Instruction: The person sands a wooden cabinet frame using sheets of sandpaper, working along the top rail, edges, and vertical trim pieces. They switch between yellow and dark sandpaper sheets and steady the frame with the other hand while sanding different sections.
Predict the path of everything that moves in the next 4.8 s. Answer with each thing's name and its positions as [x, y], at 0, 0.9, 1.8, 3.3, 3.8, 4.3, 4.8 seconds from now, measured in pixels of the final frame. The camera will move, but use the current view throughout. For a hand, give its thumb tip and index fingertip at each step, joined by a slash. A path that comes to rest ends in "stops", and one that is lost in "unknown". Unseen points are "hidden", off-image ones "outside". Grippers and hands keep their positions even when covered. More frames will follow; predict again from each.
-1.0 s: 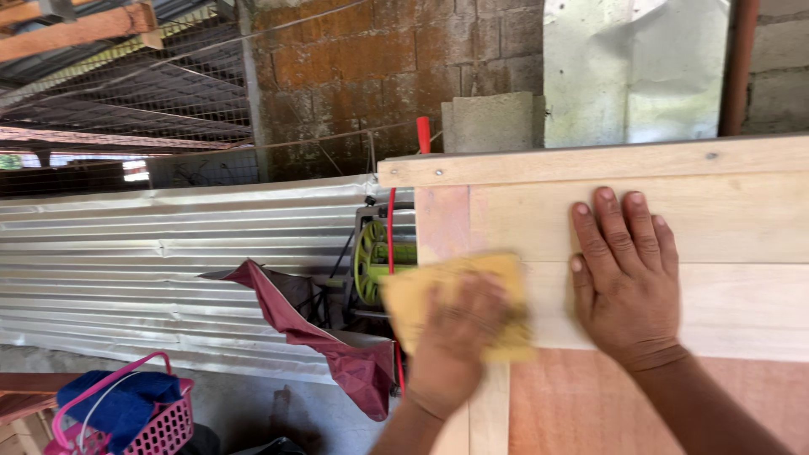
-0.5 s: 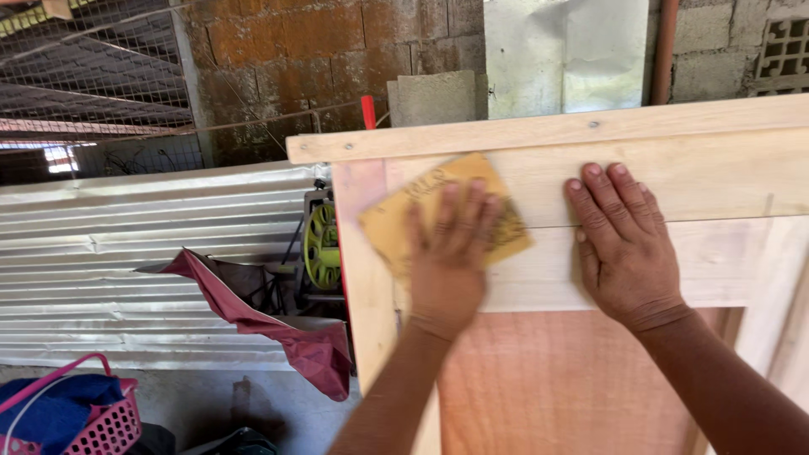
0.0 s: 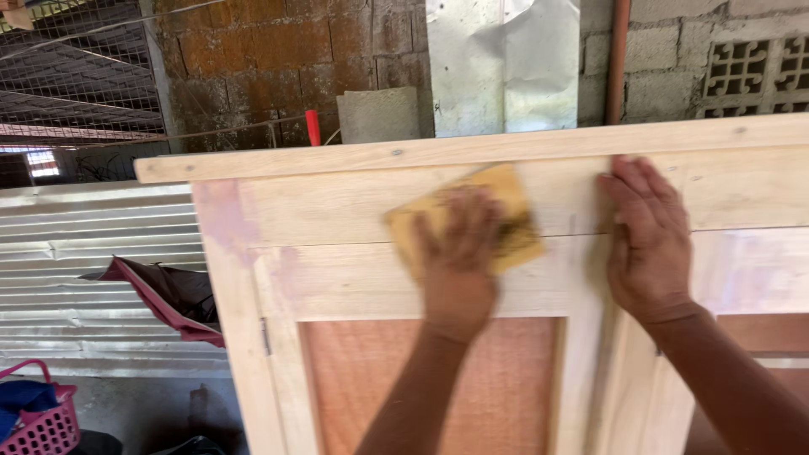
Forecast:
yellow sandpaper sheet: [464, 225] [582, 231] [528, 220] [511, 219] [583, 220] [616, 227] [402, 168]
left hand: [467, 259]/[473, 197] [564, 260]/[596, 211] [542, 251]/[555, 196] [561, 226]/[558, 174] [602, 237]/[609, 183] [625, 253]/[633, 198] [440, 180]/[400, 146]
right hand: [622, 219]/[600, 181] [674, 233]/[675, 229] [665, 237]/[673, 229] [680, 224]/[678, 220] [660, 233]/[668, 223] [727, 200]/[722, 191] [714, 203]/[717, 176]

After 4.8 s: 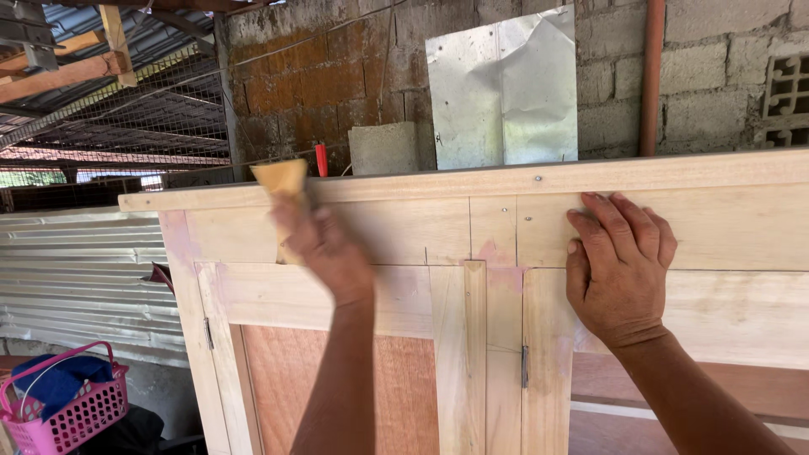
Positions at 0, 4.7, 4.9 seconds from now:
yellow sandpaper sheet: [286, 206] [153, 200] [342, 186]
left hand: [312, 216]/[293, 188] [152, 191]/[164, 154] [342, 215]/[343, 167]
right hand: [577, 242]/[573, 217] [473, 251]/[512, 214] [398, 247]/[443, 207]

